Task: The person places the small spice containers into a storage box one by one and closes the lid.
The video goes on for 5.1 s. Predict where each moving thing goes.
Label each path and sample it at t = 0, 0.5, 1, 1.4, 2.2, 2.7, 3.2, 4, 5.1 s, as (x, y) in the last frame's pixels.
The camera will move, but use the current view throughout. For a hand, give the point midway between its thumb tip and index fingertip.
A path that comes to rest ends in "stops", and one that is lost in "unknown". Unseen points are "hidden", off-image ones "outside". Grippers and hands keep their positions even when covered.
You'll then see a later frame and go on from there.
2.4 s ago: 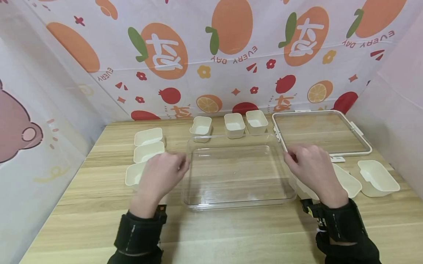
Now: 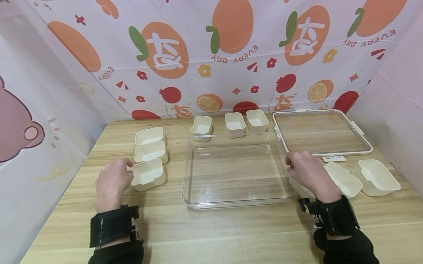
small cream spice container: (148, 175) (147, 166) (158, 153) (175, 146) (202, 142) (207, 141) (211, 142) (212, 147) (206, 151)
left hand: (118, 170) (112, 162) (123, 150) (143, 142) (173, 135) (177, 137) (182, 137) (184, 142) (176, 141)

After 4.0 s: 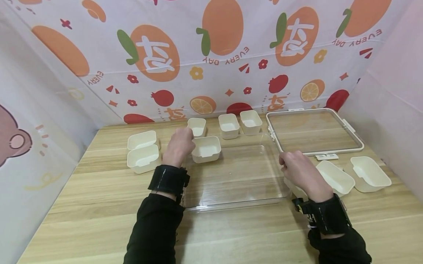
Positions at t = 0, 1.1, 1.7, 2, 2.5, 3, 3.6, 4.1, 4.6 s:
left hand: (178, 145) (170, 144) (185, 153) (181, 155) (179, 156) (182, 148) (167, 136) (144, 142) (137, 150)

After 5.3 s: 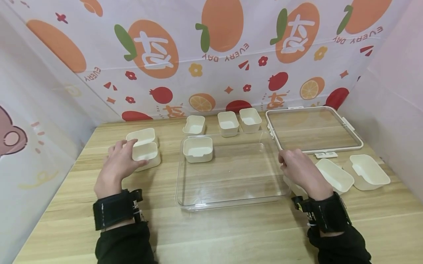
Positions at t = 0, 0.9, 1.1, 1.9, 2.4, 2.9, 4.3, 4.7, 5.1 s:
small cream spice container: (146, 156) (144, 156) (144, 156) (145, 160) (146, 160) (146, 160) (181, 128) (195, 126) (206, 125)
left hand: (130, 151) (125, 155) (124, 156) (126, 161) (127, 164) (128, 162) (162, 132) (175, 129) (186, 128)

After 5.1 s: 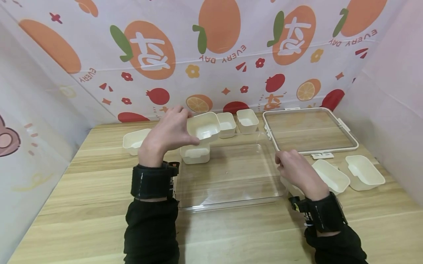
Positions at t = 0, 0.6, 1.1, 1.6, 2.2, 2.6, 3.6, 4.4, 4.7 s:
small cream spice container: (204, 128) (220, 130) (229, 138) (227, 145) (224, 148) stops
left hand: (183, 130) (200, 131) (208, 138) (206, 146) (204, 150) (205, 149) (205, 149) (182, 130) (165, 131)

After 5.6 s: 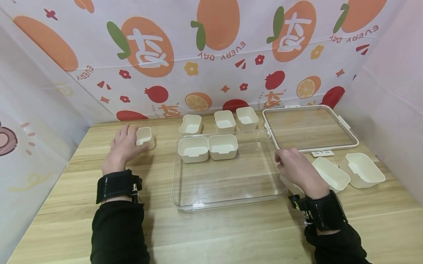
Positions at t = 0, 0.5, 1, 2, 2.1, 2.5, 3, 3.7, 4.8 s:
small cream spice container: (143, 139) (143, 141) (144, 140) (143, 143) (142, 144) (142, 143) (143, 143) (162, 119) (214, 117)
left hand: (130, 136) (129, 137) (125, 139) (125, 145) (126, 146) (126, 145) (125, 145) (145, 125) (195, 122)

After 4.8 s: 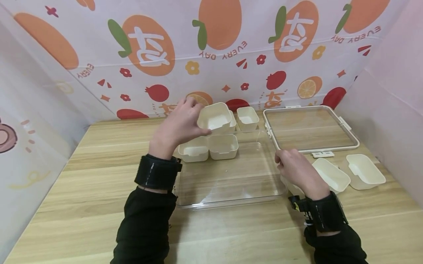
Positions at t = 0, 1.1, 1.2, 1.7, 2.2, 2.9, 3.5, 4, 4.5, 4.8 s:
small cream spice container: (215, 118) (252, 129) (254, 130) (256, 132) (255, 136) (254, 141) (253, 143) stops
left hand: (196, 122) (232, 131) (233, 132) (236, 134) (236, 137) (236, 142) (235, 145) (235, 143) (236, 143) (237, 138)

